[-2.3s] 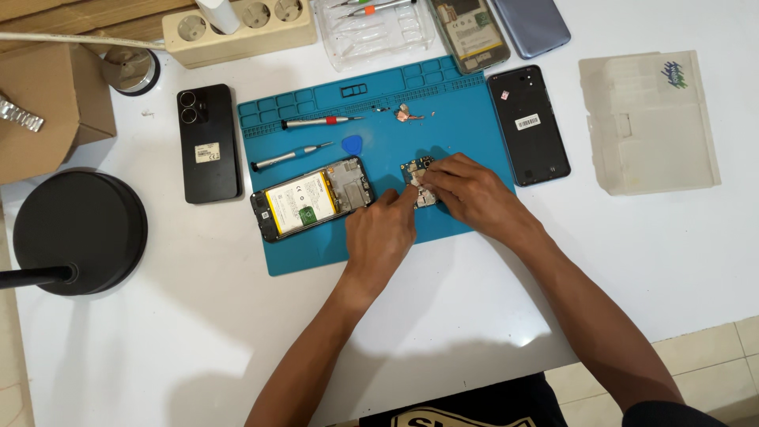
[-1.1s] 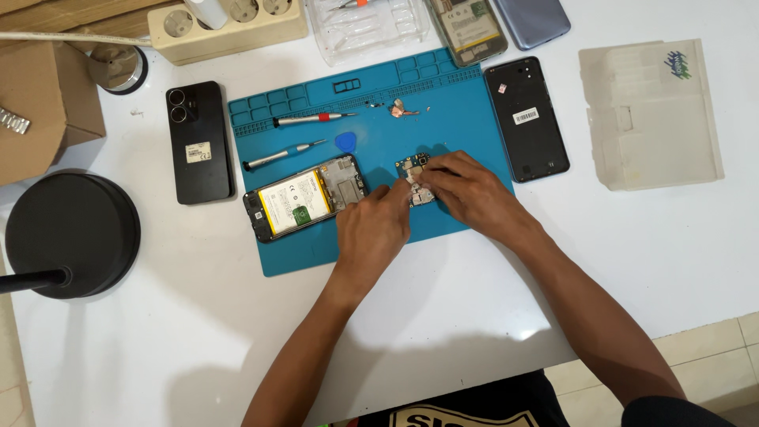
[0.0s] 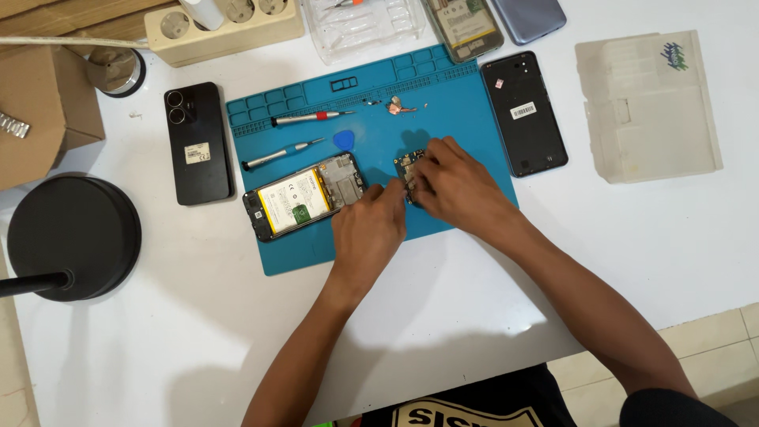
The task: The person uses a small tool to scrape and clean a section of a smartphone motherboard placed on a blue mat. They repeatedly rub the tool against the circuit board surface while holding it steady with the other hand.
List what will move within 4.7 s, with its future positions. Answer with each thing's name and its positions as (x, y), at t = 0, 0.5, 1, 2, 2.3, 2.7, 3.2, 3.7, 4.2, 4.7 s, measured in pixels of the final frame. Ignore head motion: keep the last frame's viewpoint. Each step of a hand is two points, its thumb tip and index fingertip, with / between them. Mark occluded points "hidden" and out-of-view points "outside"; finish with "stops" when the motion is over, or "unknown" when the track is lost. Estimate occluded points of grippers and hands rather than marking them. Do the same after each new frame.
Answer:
right hand: (419, 188)/(424, 180) (416, 192)/(428, 171) (419, 101)/(421, 97) (422, 181)/(422, 170) (423, 175)/(423, 167) (424, 181)/(425, 171) (422, 186)/(431, 170) (424, 179)/(435, 166) (415, 120)/(421, 108) (436, 172)/(428, 153)

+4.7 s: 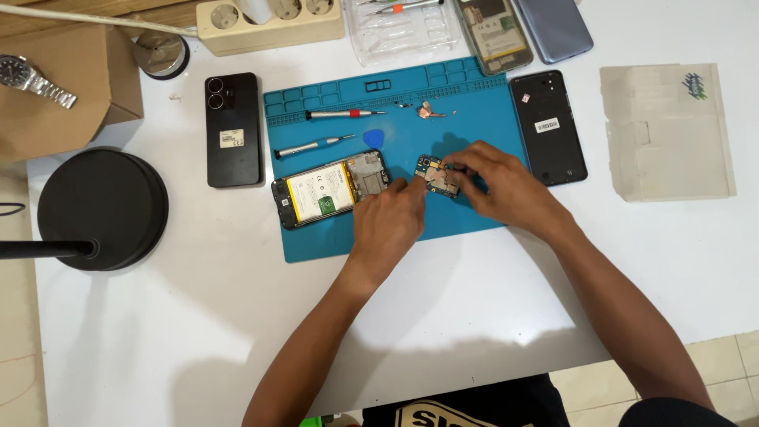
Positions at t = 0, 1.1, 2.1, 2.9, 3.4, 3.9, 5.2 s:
left hand: (422, 191)/(414, 193) (414, 200)/(412, 198) (411, 196)/(408, 193) (424, 184)/(420, 185) (426, 178)/(421, 174) (425, 187)/(420, 175) (416, 209)/(419, 189)
right hand: (455, 181)/(448, 163) (441, 200)/(430, 184) (443, 199)/(427, 181) (444, 189)/(442, 171) (454, 145)/(452, 139) (456, 179)/(455, 143) (433, 211)/(433, 191)

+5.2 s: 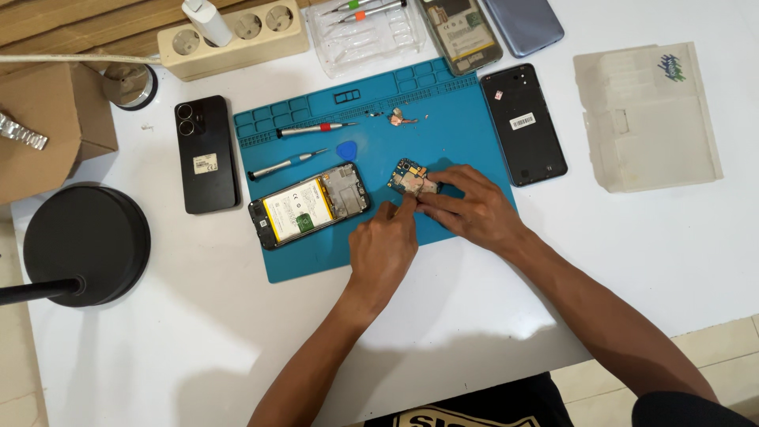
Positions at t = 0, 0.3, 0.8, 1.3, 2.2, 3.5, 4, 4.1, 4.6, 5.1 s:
right hand: (423, 214)/(421, 195) (424, 217)/(419, 198) (424, 218)/(419, 201) (421, 218)/(416, 196) (423, 217)/(415, 194) (421, 214)/(415, 184) (419, 213)/(419, 177) (419, 214)/(418, 180) (421, 214)/(417, 182) (419, 212)/(421, 177)

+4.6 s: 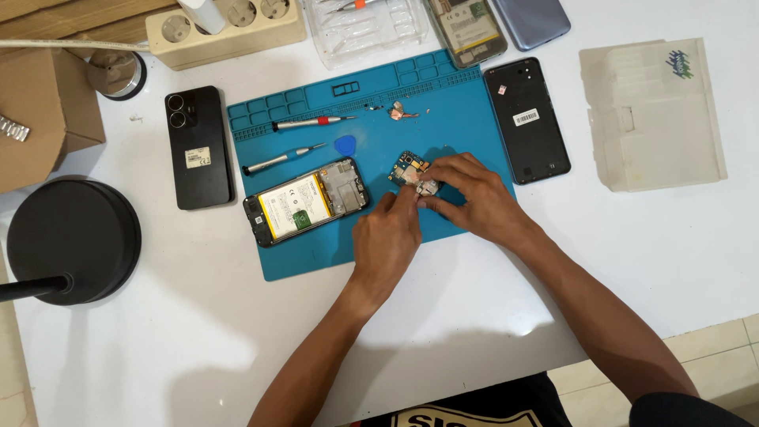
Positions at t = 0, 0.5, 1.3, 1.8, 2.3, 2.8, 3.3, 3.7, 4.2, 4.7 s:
right hand: (423, 210)/(420, 177) (422, 207)/(424, 172) (423, 188)/(424, 169) (424, 183)/(424, 176) (435, 143)/(436, 135) (427, 185)/(424, 166) (428, 195)/(417, 176) (426, 192)/(415, 173) (424, 185)/(421, 165) (424, 191)/(415, 170)

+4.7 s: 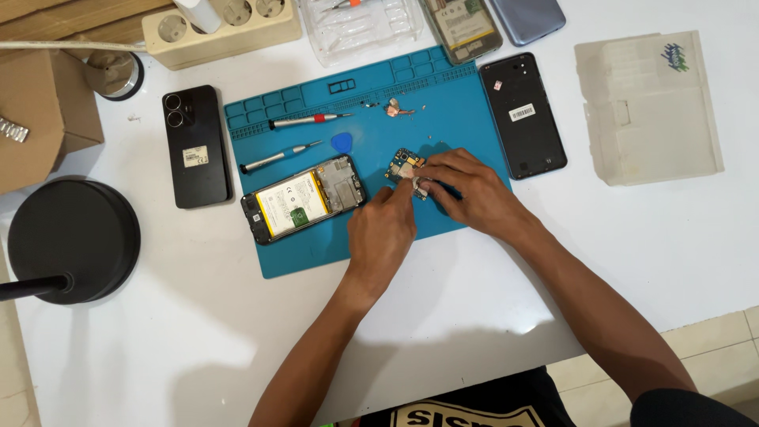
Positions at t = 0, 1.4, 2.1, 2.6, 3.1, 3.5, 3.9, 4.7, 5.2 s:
right hand: (424, 192)/(414, 172) (422, 185)/(419, 171) (428, 168)/(430, 165) (415, 124)/(413, 113) (429, 186)/(421, 166) (428, 184)/(424, 168) (429, 186)/(424, 171) stops

